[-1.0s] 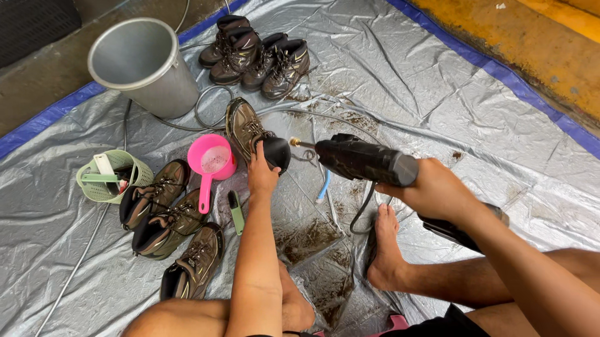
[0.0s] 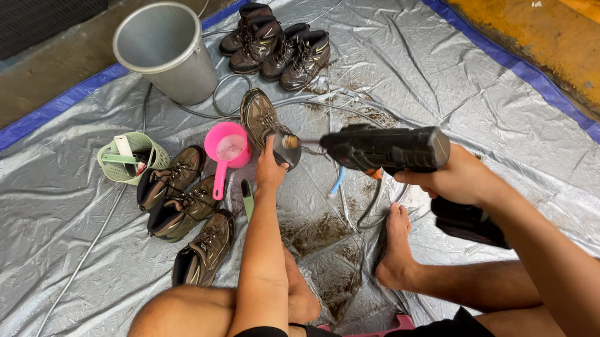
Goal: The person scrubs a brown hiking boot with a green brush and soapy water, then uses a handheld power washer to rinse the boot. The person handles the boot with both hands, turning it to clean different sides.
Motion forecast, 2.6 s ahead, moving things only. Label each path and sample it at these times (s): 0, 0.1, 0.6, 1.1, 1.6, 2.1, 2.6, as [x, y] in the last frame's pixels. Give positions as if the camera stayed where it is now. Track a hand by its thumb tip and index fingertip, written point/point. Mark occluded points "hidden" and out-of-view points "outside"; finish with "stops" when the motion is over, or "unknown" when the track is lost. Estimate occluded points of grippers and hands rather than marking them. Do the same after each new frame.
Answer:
brown hiking boot: [268, 129] [269, 128] [266, 128] [268, 126] [263, 121] [245, 116] [272, 75]
black handheld power washer: [392, 152] [385, 161] [385, 170] [343, 157] [332, 163] [339, 155] [365, 146]
left hand: [285, 165]/[273, 135] [284, 165]/[272, 136] [286, 165]/[272, 135] [289, 163]/[275, 134] [284, 162]/[270, 132] [233, 118]/[255, 115] [293, 88]/[221, 54]
right hand: [399, 180]/[410, 177] [399, 186]/[414, 182] [393, 194]/[412, 194] [346, 183]/[363, 177] [332, 179]/[332, 182] [343, 178]/[341, 182] [368, 169]/[359, 166]

